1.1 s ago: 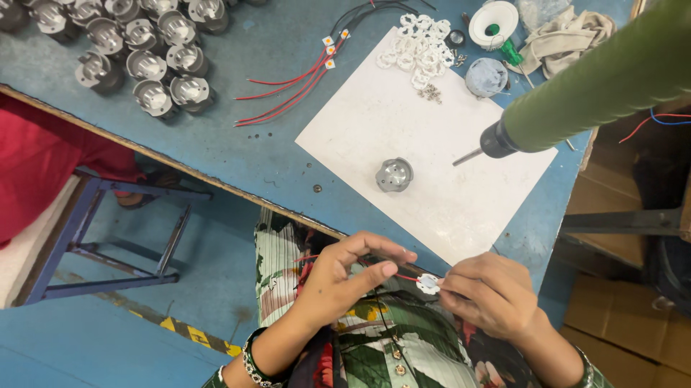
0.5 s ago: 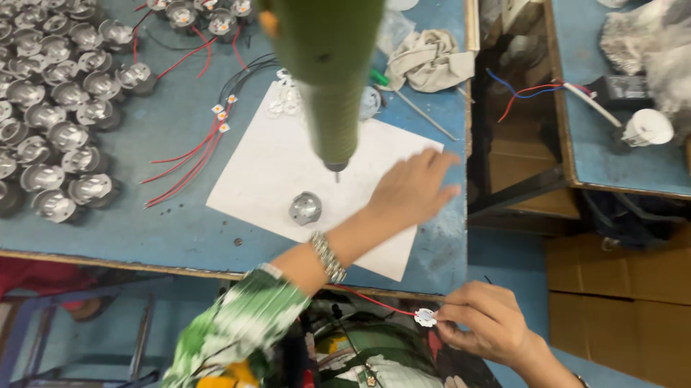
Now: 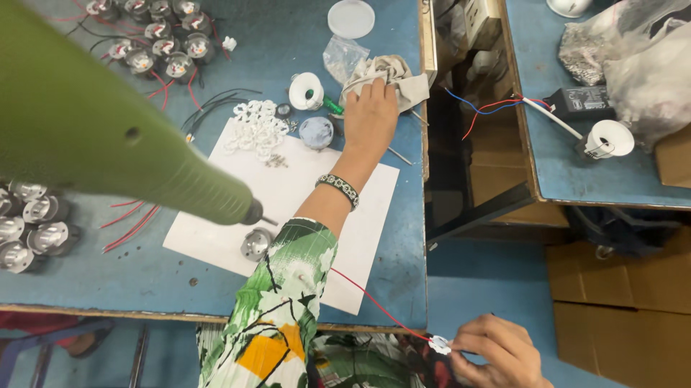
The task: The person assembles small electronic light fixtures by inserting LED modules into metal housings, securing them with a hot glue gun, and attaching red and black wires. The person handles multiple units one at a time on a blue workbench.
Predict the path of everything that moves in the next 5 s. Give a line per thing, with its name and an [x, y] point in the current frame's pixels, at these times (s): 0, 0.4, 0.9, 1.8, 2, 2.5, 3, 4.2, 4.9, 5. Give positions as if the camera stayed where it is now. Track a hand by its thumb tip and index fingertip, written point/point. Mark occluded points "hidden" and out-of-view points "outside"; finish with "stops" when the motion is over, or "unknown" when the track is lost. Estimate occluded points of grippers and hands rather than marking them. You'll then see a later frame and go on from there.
white LED module with red and black wires: [439, 345] [444, 338] [438, 332] [392, 330] [370, 323] [353, 329] [341, 320] [308, 237] [305, 236] [302, 237]
left hand: [388, 103]/[388, 93] [381, 91]/[380, 88] [410, 106]/[390, 83] [355, 277]/[355, 262] [321, 350]/[309, 321] [336, 338]/[323, 331] [324, 333]/[311, 326] [295, 241]/[300, 229] [294, 246]/[293, 237] [291, 241]/[293, 232]
right hand: [449, 342]/[459, 339] [453, 333]/[463, 333] [447, 332]/[457, 327] [401, 329]/[404, 325] [382, 317]/[384, 314] [368, 316]/[369, 315] [359, 314]/[358, 305] [322, 236]/[328, 230] [317, 233]/[322, 227] [311, 234]/[317, 226]

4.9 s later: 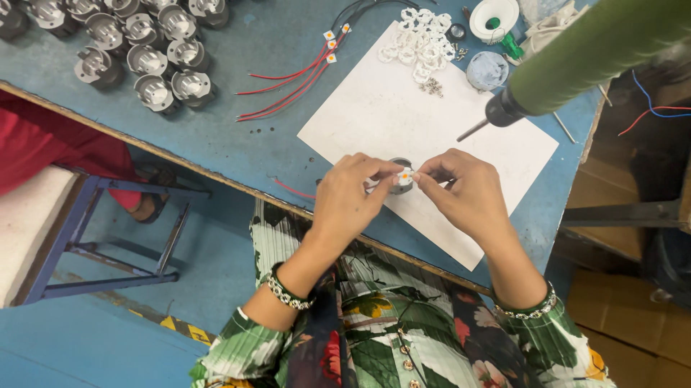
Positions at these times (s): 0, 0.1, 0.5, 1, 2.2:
left hand: [395, 180]/[395, 171] [392, 175]/[396, 166] [388, 169]/[396, 164] [398, 169]/[396, 164] [397, 164]/[401, 163]

